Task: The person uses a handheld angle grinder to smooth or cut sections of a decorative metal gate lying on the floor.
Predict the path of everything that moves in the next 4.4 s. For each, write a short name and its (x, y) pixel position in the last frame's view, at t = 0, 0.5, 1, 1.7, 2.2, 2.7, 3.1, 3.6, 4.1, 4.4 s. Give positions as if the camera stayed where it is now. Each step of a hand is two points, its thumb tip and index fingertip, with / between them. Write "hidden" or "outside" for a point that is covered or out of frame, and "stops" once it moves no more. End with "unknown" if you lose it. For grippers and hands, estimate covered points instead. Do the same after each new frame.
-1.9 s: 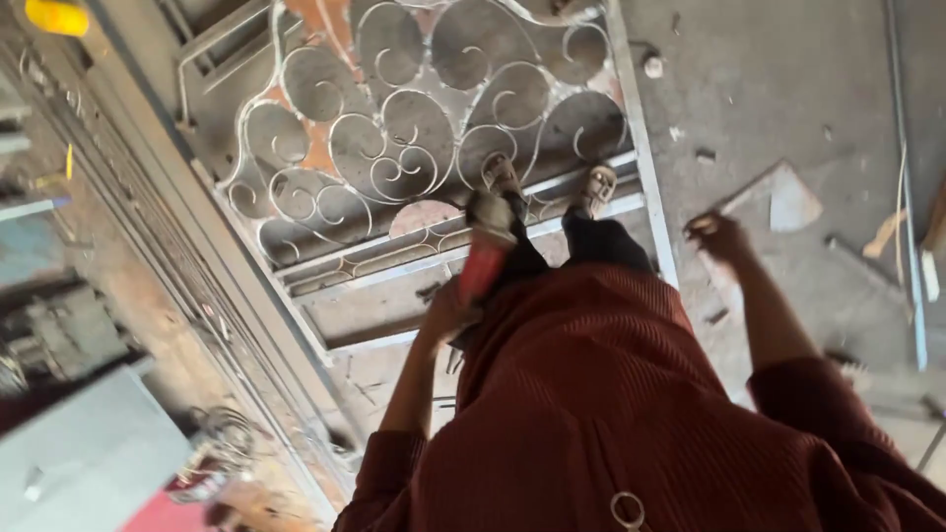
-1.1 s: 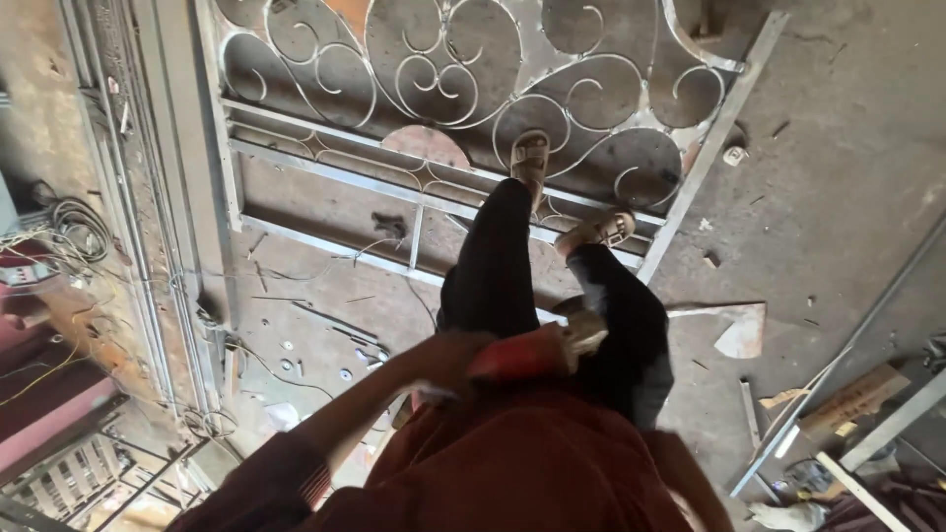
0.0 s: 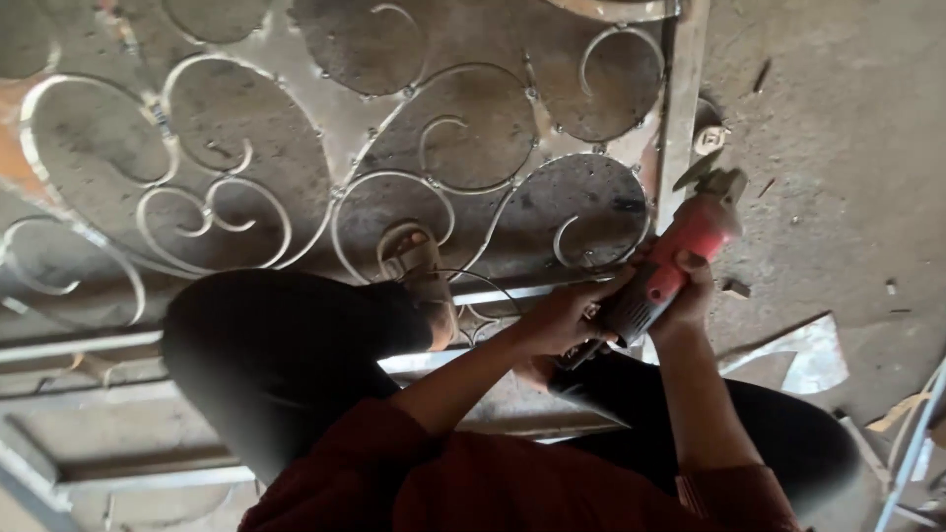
red angle grinder: (673, 260) (644, 257) (579, 253) (570, 242) stops
left hand: (616, 343)/(633, 265) (588, 353)/(608, 275) (606, 348)/(601, 300) (604, 339)/(597, 291) (599, 331)/(601, 310) (596, 332)/(599, 317) (597, 330)/(601, 322) (593, 325)/(600, 312) stops
right hand: (682, 259)/(650, 244) (618, 259)/(632, 247) (553, 271)/(614, 202) (549, 256)/(612, 184) (547, 253)/(614, 182) (547, 248)/(610, 180) (547, 250)/(610, 179) (546, 243)/(610, 177) (548, 246)/(614, 178) (549, 248)/(617, 183)

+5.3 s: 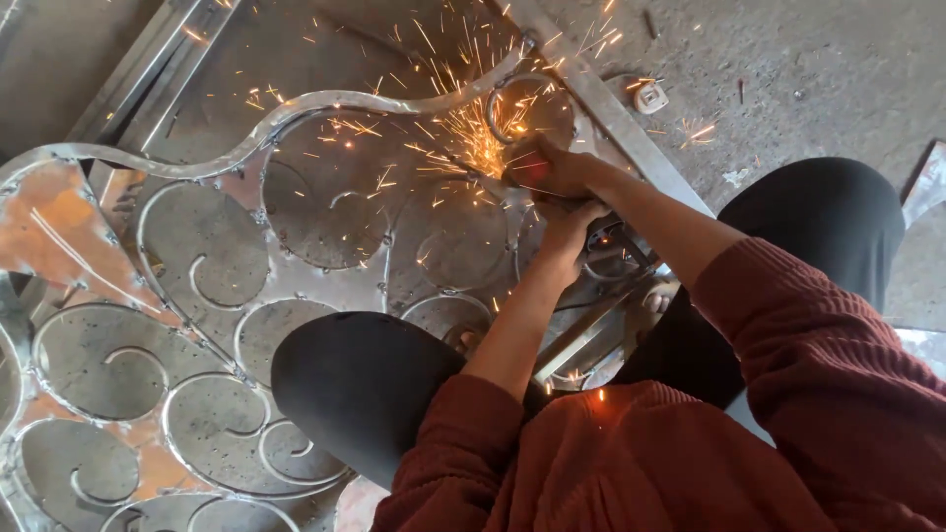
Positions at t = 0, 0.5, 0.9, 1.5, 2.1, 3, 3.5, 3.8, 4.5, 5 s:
red angle grinder: (541, 174) (598, 155) (600, 160) (555, 171) (551, 169) stops
left hand: (605, 206)/(600, 197) (662, 208)/(626, 184) (672, 193)/(595, 187) (620, 180)/(579, 181) (613, 182)/(588, 180) (614, 177)/(590, 177) (618, 180)/(616, 182) (616, 177)/(615, 181) (606, 180)/(586, 173) (622, 178)/(613, 174)
right hand: (536, 197)/(539, 133) (589, 181)/(609, 99) (589, 177)/(601, 109) (551, 191)/(549, 137) (547, 190)/(540, 136) (543, 174)/(537, 136) (542, 180)/(541, 137) (542, 182)/(542, 136) (544, 185)/(540, 132) (552, 179)/(544, 130)

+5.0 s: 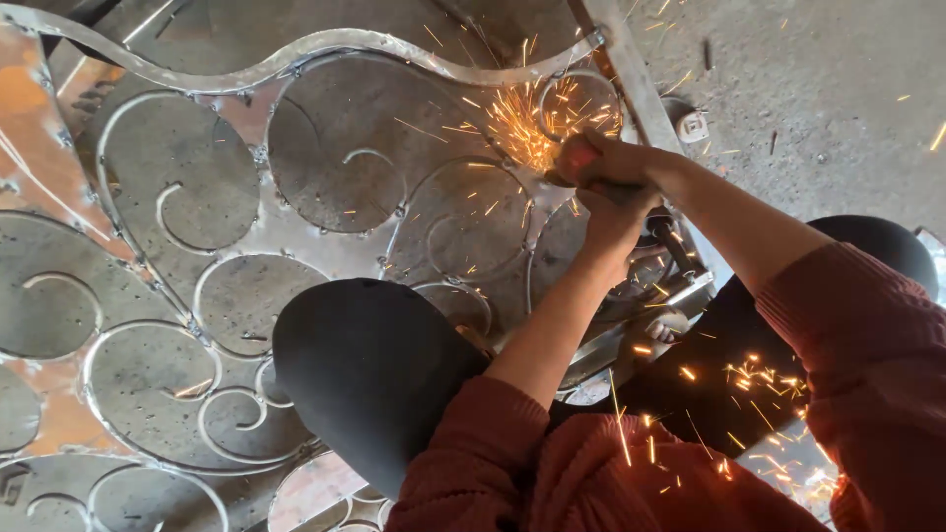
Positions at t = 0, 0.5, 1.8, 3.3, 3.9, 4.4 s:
red angle grinder: (587, 164) (586, 165) (619, 159) (606, 142) (612, 131) (615, 137)
left hand: (661, 193)/(648, 188) (657, 192)/(629, 179) (737, 154)/(664, 156) (704, 88)/(619, 130) stops
right hand: (578, 181)/(577, 130) (577, 186)/(571, 130) (616, 156)/(594, 133) (592, 134)/(580, 126) (600, 120)/(590, 110) (596, 134)/(590, 120)

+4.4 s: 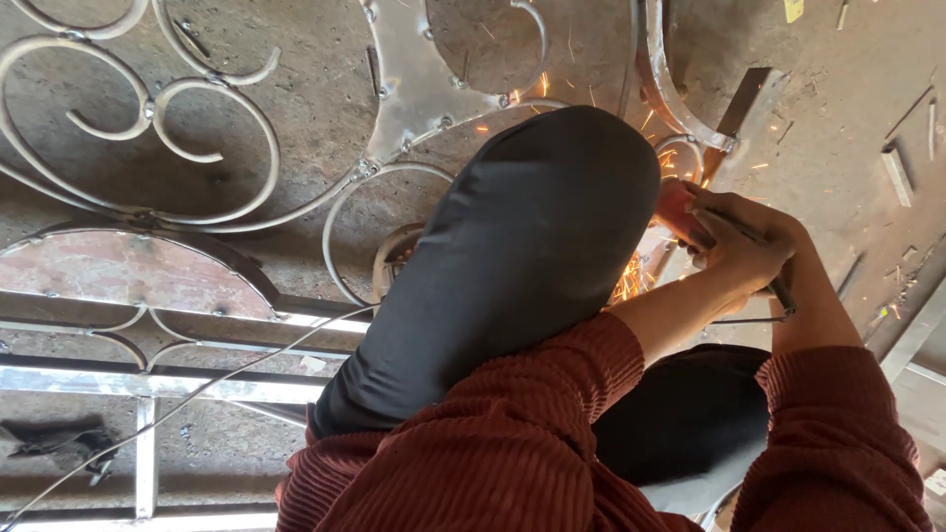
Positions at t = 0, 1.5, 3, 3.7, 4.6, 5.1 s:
red angle grinder: (690, 214) (708, 240) (692, 250) (697, 247) (700, 243) (690, 255)
left hand: (791, 242)/(695, 213) (760, 322)/(696, 277) (724, 334)/(720, 320) (731, 332)/(720, 318) (724, 324)/(721, 313) (714, 348)/(708, 332)
right hand: (691, 200)/(679, 186) (694, 250)/(738, 201) (662, 270)/(720, 225) (660, 266)/(721, 223) (669, 267)/(732, 212) (668, 279)/(730, 220)

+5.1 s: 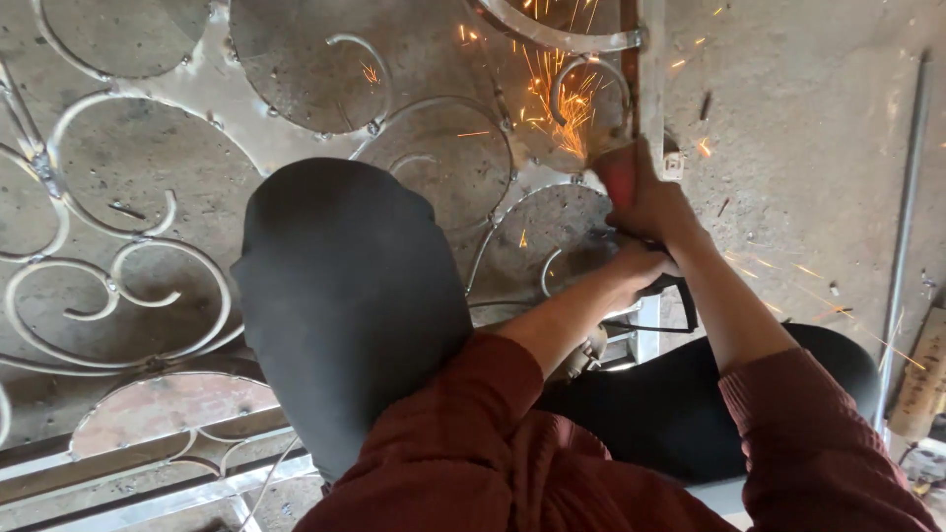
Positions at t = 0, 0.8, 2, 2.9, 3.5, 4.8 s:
red angle grinder: (622, 186) (621, 183) (623, 186) (630, 187) (633, 203) (622, 196)
left hand: (685, 271)/(682, 254) (687, 267)/(680, 251) (687, 264)/(686, 248) (705, 270)/(697, 244) (706, 285)/(697, 271) (678, 277)/(677, 258)
right hand: (610, 220)/(647, 132) (609, 225)/(647, 137) (608, 222)/(633, 132) (622, 222)/(645, 135) (626, 238)/(651, 152) (613, 223)/(646, 142)

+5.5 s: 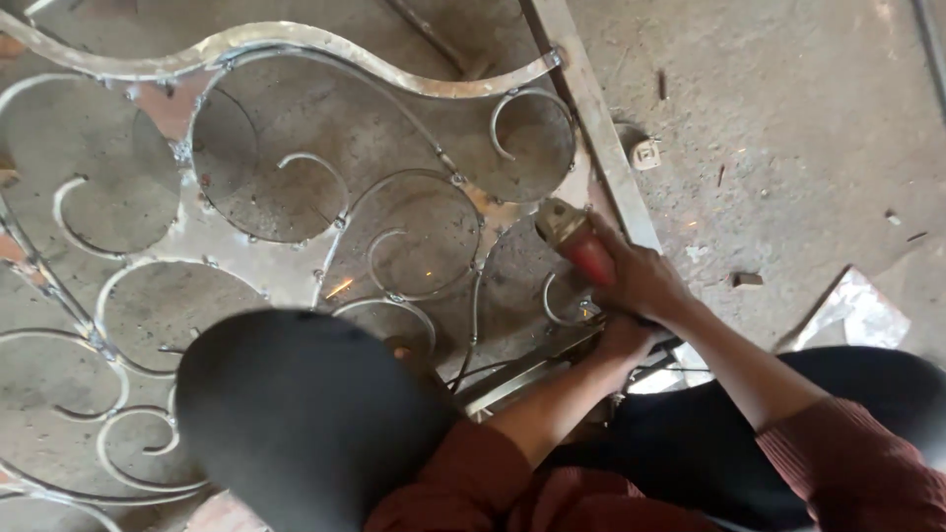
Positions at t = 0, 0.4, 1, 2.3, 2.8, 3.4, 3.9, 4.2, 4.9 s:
red angle grinder: (590, 257) (594, 240) (594, 225) (584, 221) (593, 225) (590, 223) (588, 229) (590, 225) (585, 220)
left hand: (678, 316)/(664, 291) (646, 320)/(636, 295) (626, 302)/(614, 276) (616, 299)/(614, 285) (636, 300)/(630, 271) (626, 303)/(618, 276) (621, 310)/(606, 279) (623, 305)/(608, 273) (627, 293)/(622, 270)
right hand: (593, 295)/(598, 212) (596, 272)/(613, 194) (584, 256)/(613, 180) (575, 261)/(589, 239) (584, 261)/(599, 217) (580, 261)/(603, 186) (587, 268)/(598, 199) (580, 260)/(606, 188) (576, 255)/(588, 195)

